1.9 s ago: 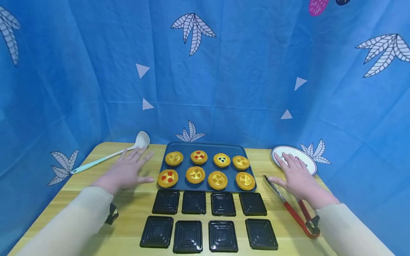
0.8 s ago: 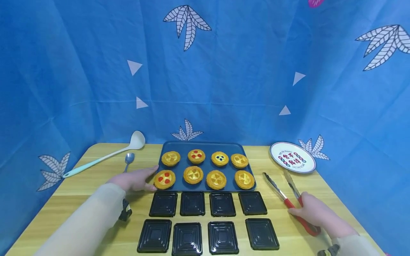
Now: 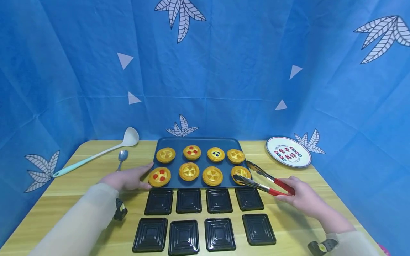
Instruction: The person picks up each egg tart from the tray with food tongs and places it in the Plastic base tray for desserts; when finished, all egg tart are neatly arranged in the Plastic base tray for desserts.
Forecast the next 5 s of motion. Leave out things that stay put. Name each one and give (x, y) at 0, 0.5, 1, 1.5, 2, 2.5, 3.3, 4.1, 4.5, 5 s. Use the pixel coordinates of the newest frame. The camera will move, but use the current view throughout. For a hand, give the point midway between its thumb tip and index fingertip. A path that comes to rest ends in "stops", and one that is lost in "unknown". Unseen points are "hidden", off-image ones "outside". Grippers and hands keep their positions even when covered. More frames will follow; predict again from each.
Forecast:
red-handled metal food tongs: (270, 183) (267, 187) (274, 186) (282, 202) (285, 186) (241, 175) (235, 179) (247, 200) (245, 193) (218, 173)
egg tart with yellow fruit: (241, 174) (241, 174) (245, 173) (251, 191) (249, 197) stops
egg tart with orange fruit: (213, 176) (213, 176) (213, 176) (213, 176) (213, 176) (213, 176) (213, 175) (220, 196) stops
right hand: (277, 187) (272, 190) (279, 189) (289, 205) (291, 189) (249, 176) (243, 182) (255, 200) (253, 194) (226, 174)

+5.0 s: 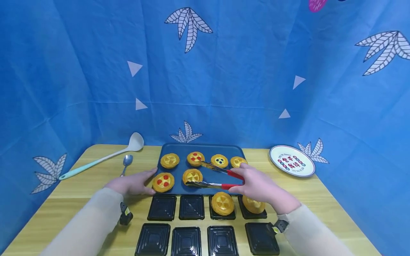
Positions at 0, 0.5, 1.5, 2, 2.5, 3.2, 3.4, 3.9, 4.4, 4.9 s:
red-handled metal food tongs: (222, 178) (215, 183) (221, 197) (222, 202) (205, 180) (186, 183) (187, 182) (189, 182) (188, 200) (217, 161)
egg tart with yellow fruit: (193, 177) (193, 178) (192, 202) stops
egg tart with red berries: (163, 182) (163, 182) (163, 182) (163, 182) (163, 182) (165, 182) (165, 182) (165, 182) (162, 202) (163, 203)
right hand: (230, 180) (221, 184) (230, 197) (231, 201) (213, 181) (194, 182) (194, 182) (197, 183) (197, 198) (225, 165)

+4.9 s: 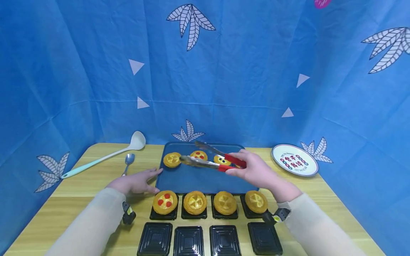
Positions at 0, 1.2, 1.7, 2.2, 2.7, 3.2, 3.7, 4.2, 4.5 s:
red-handled metal food tongs: (219, 160) (263, 171) (261, 170) (246, 168) (198, 219) (191, 230) (206, 189) (245, 166) (242, 169)
egg tart with orange fruit: (242, 162) (242, 162) (242, 162) (220, 158) (160, 221) (156, 235) stops
right hand: (227, 164) (270, 173) (269, 173) (253, 172) (207, 216) (198, 228) (214, 190) (251, 168) (248, 170)

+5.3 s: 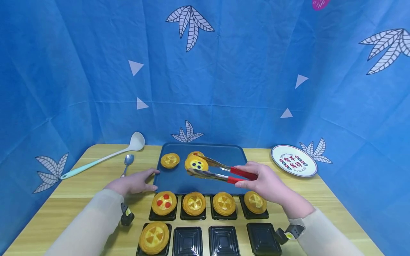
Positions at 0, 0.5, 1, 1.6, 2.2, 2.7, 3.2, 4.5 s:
red-handled metal food tongs: (227, 174) (221, 216) (223, 230) (230, 182) (219, 164) (217, 163) (229, 162) (261, 229)
egg tart with blueberries: (197, 165) (184, 221) (189, 239) stops
egg tart with red berries: (196, 155) (196, 155) (196, 155) (196, 155) (196, 155) (197, 158) (204, 157) (226, 236)
right hand: (235, 176) (230, 213) (231, 228) (237, 182) (226, 164) (223, 164) (236, 164) (269, 227)

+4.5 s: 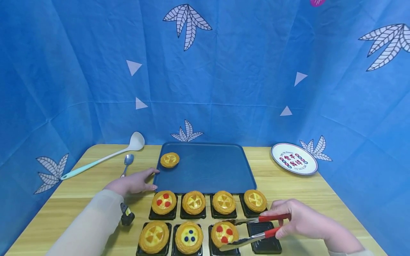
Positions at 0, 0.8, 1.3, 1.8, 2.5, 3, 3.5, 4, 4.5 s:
red-handled metal food tongs: (259, 228) (239, 173) (197, 157) (186, 161) (219, 156) (264, 161) (293, 209) (301, 239) (307, 228)
egg tart with yellow fruit: (170, 160) (170, 160) (170, 160) (170, 160) (199, 151) (238, 153) (260, 204) (267, 233) (266, 236)
right hand: (268, 225) (247, 175) (205, 157) (193, 162) (225, 156) (274, 164) (304, 207) (313, 238) (318, 225)

